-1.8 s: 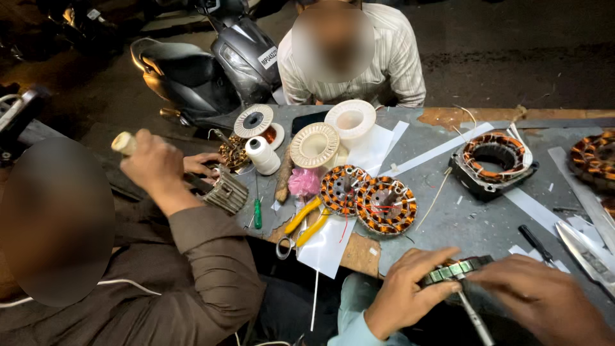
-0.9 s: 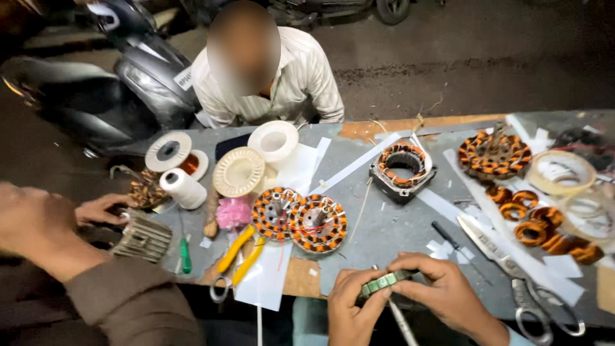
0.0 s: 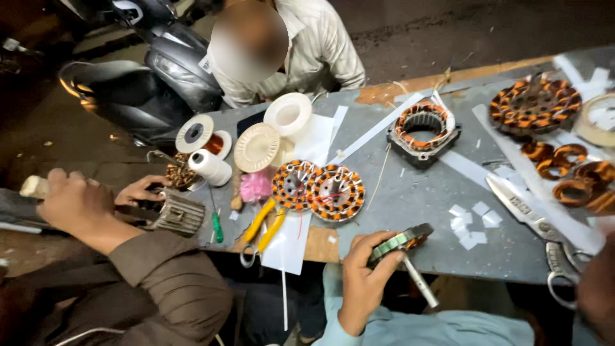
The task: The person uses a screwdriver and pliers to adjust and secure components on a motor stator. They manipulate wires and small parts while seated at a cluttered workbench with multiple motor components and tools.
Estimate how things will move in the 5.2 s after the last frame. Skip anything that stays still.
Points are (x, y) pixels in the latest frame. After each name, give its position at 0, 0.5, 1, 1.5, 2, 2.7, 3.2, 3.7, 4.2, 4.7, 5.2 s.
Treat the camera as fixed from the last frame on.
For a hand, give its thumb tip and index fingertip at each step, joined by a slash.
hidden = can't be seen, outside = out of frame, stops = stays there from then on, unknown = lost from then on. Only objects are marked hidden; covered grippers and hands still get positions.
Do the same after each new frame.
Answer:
green-edged stator with steel shaft: (400, 246) (403, 246) (402, 244) (407, 240) (404, 243) (407, 243) (404, 243) (406, 242) (409, 245) (416, 242) (415, 245)
black-handled screwdriver: (472, 235) (452, 301) (450, 299) (449, 315) (505, 249) (451, 242) (470, 224) (499, 201) (488, 209) stops
small white insulation paper piece: hidden hidden hidden hidden hidden hidden hidden hidden (461, 273) (445, 244) (428, 246)
left hand: (398, 255)/(391, 235) (402, 256)/(393, 238) (401, 257)/(392, 237) (403, 254)/(395, 231) (399, 258)/(394, 234) (410, 255)/(402, 231) (407, 252)/(398, 231) (405, 256)/(396, 235) (406, 260)/(397, 237) (416, 258)/(409, 235) (417, 260)/(407, 222)
right hand: (540, 282)/(551, 270) (429, 301)/(437, 305) (429, 293)/(432, 295) (426, 300)/(419, 289) (493, 250)/(500, 235) (431, 250)/(442, 235) (461, 228)/(468, 219) (486, 217)/(500, 199) (464, 292)/(465, 279) (464, 262)/(457, 252) (452, 254)/(443, 242)

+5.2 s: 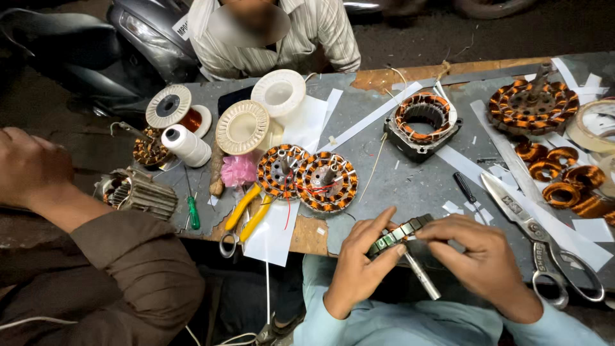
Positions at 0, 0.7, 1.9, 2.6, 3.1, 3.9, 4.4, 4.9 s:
green-edged stator with steel shaft: (400, 235) (401, 237) (405, 266) (397, 240) (396, 238) (399, 238) (391, 237) (396, 238)
black-handled screwdriver: (472, 199) (472, 199) (472, 199) (470, 202) (521, 288) (439, 295) (494, 296) (452, 237)
left hand: (401, 251)/(393, 212) (401, 252)/(403, 222) (404, 286)/(402, 265) (398, 254)/(390, 233) (393, 250)/(385, 229) (395, 250)/(389, 229) (389, 248)/(383, 226) (397, 251)/(388, 225)
right hand: (433, 246)/(425, 234) (417, 263)/(409, 245) (419, 287)/(415, 263) (476, 209)/(488, 203) (488, 279)/(495, 278) (411, 290)/(417, 290) (456, 267)/(450, 260) (437, 245)/(445, 224)

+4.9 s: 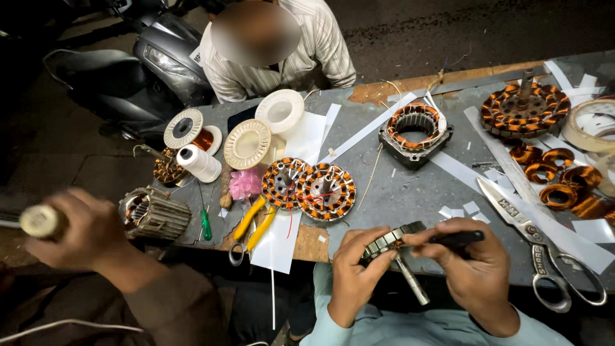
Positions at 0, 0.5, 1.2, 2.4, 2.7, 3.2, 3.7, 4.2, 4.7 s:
green-edged stator with steel shaft: (393, 241) (393, 241) (390, 242) (394, 242) (396, 243) (393, 241) (397, 246) (403, 268) (394, 258)
black-handled screwdriver: (441, 239) (453, 247) (495, 194) (485, 215) (485, 215) (485, 215) (485, 215) (485, 215) (467, 208)
left hand: (394, 254)/(384, 229) (395, 254)/(387, 231) (389, 254)/(383, 232) (396, 256)/(386, 223) (397, 258)/(396, 225) (392, 256)/(395, 227) (397, 263)/(391, 237) (402, 290)/(394, 260) (395, 276)/(386, 249)
right hand: (432, 247)/(439, 226) (436, 246)/(451, 235) (483, 205)/(491, 189) (424, 254)/(417, 242) (427, 253)/(418, 244) (412, 267)/(399, 250) (420, 257)/(412, 231) (426, 278)/(414, 252) (462, 224)/(463, 207)

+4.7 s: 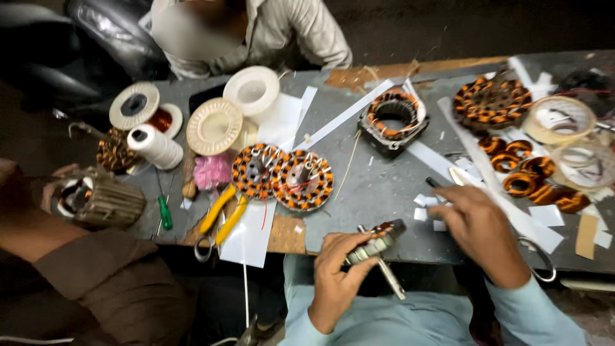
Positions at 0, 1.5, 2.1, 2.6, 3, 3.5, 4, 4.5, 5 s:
green-edged stator with steel shaft: (375, 243) (372, 232) (372, 232) (370, 230) (371, 229) (373, 232) (372, 236) (369, 233) (367, 233)
black-handled screwdriver: (441, 193) (406, 278) (417, 287) (403, 279) (407, 279) (423, 273) (412, 280) (451, 265) (413, 230)
left hand: (376, 261)/(367, 235) (371, 244)/(362, 226) (372, 243)/(362, 224) (369, 242)/(361, 224) (368, 243)/(364, 223) (371, 243)/(364, 225) (371, 245)/(365, 227) (367, 246)/(359, 226) (371, 245)/(361, 220)
right hand: (436, 209)/(437, 193) (402, 281)/(402, 282) (403, 295)/(404, 297) (394, 281)/(394, 282) (392, 284)/(395, 279) (415, 292)/(415, 289) (391, 280)/(395, 282) (436, 273)/(446, 257) (403, 242)/(406, 219)

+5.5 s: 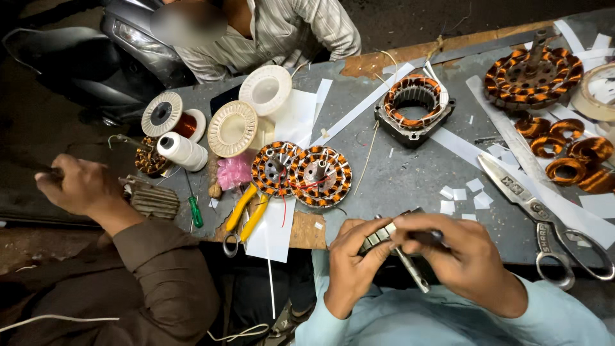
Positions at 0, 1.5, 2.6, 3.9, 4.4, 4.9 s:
black-handled screwdriver: (421, 235) (476, 186) (454, 185) stops
right hand: (415, 242)/(407, 220) (473, 190)/(480, 168) (425, 240)/(417, 227) (411, 255)/(396, 236) (416, 250)/(396, 236) (413, 236)/(406, 215)

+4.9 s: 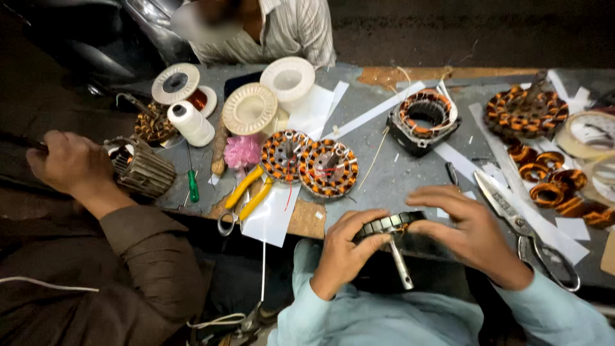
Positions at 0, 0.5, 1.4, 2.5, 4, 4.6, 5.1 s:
black-handled screwdriver: (455, 179) (455, 179) (458, 182) (427, 271) (430, 214) (463, 205) (490, 188)
right hand: (414, 229)/(410, 208) (407, 243)/(400, 226) (448, 185)/(458, 180) (410, 276)/(409, 274) (417, 225)/(418, 206) (453, 215)/(460, 191) (468, 198)/(474, 188)

